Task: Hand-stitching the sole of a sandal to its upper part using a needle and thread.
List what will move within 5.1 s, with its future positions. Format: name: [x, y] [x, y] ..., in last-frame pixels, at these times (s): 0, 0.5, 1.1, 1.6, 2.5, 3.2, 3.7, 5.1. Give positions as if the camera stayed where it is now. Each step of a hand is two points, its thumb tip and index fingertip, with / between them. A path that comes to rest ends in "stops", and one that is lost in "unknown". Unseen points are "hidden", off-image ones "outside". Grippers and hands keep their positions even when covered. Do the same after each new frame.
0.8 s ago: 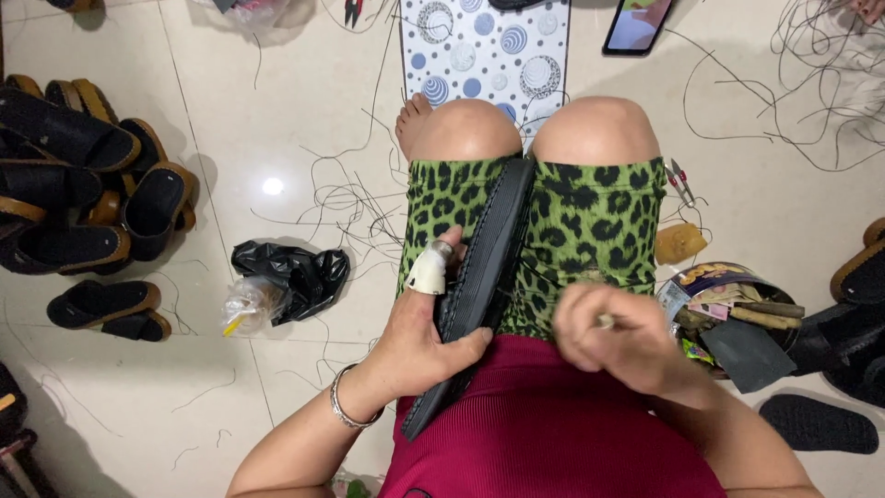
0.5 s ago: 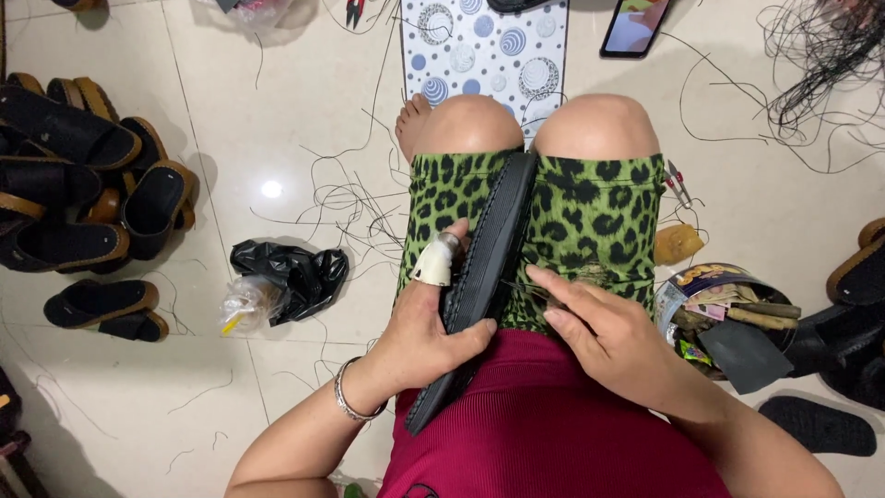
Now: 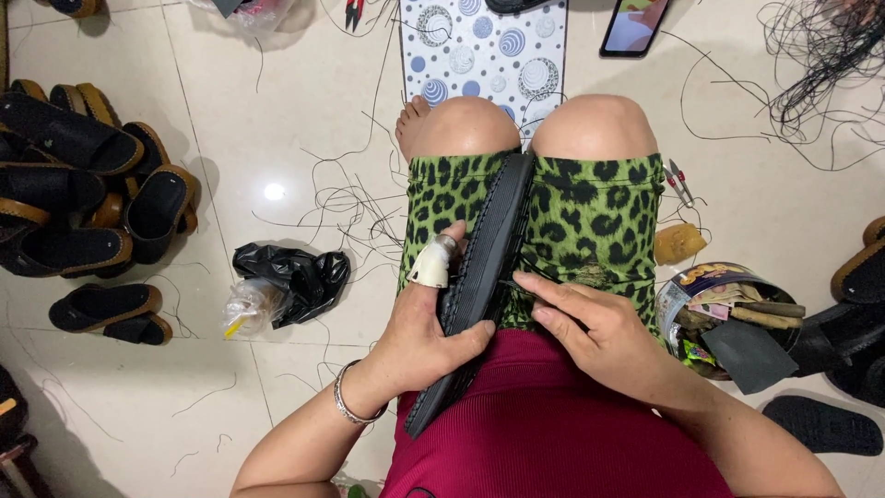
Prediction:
black sandal with grid-tread sole: [478, 282] [482, 289] [469, 275] [463, 281] [461, 279] [432, 292] [542, 308] [501, 338]
red thread snips with silver blades: [678, 181] [678, 181] [678, 181] [678, 181] [663, 185] [692, 157] [789, 217] [577, 265]
wooden-handled stitching awl: [556, 311] [544, 305] hidden hidden hidden [688, 214] [745, 296] hidden
black stitching thread: [520, 293] hidden hidden hidden hidden [509, 284] hidden [527, 319]
left hand: [481, 329]/[463, 227] [495, 339]/[467, 230] [476, 327]/[457, 215] [466, 325]/[451, 221] [458, 319]/[441, 229] [416, 315]/[411, 212] [530, 297]/[550, 250] [540, 294]/[522, 312]
right hand: [542, 320]/[520, 278] [521, 301]/[503, 279] [711, 310]/[710, 291] [505, 313]/[496, 311] [671, 192]/[687, 181] [686, 167]/[684, 151] [765, 245]/[778, 217] [576, 282]/[588, 268]

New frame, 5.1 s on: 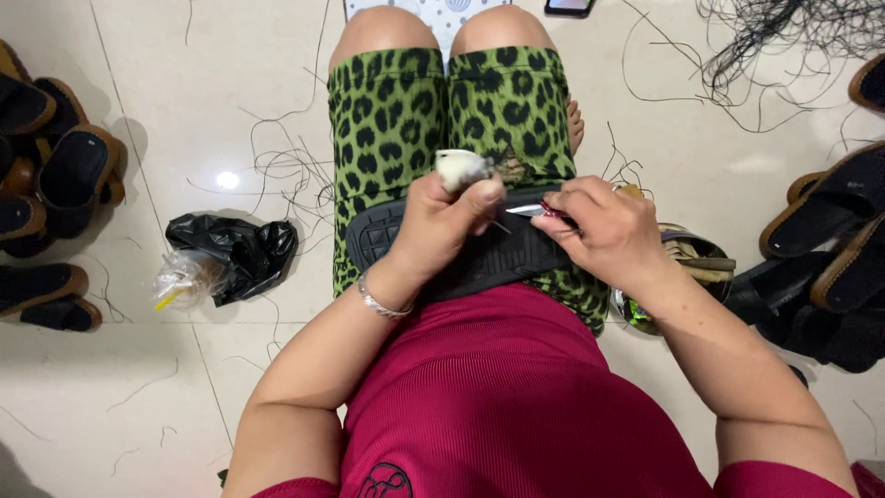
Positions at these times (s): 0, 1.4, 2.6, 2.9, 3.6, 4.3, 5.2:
black sandal with grid-tread sole: [470, 252] [501, 211] [486, 170] [496, 163] stops
red thread snips with silver blades: [541, 210] [596, 110] [585, 163] [557, 167] [550, 164] [545, 160] [672, 49]
wooden-handled stitching awl: hidden hidden [610, 178] hidden hidden hidden [652, 166]
black stitching thread: [495, 221] hidden hidden [512, 165] hidden hidden [218, 140]
left hand: [506, 199]/[489, 225] [456, 150]/[458, 155] [458, 165]/[447, 123] [510, 182]/[485, 190] [526, 165]/[505, 168] [502, 165]/[486, 179] [146, 135]/[110, 163]
right hand: [541, 216]/[551, 201] [567, 137]/[549, 123] [567, 177]/[577, 148] [555, 178]/[578, 150] [552, 172]/[572, 142] [548, 165]/[571, 154] [670, 75]/[660, 64]

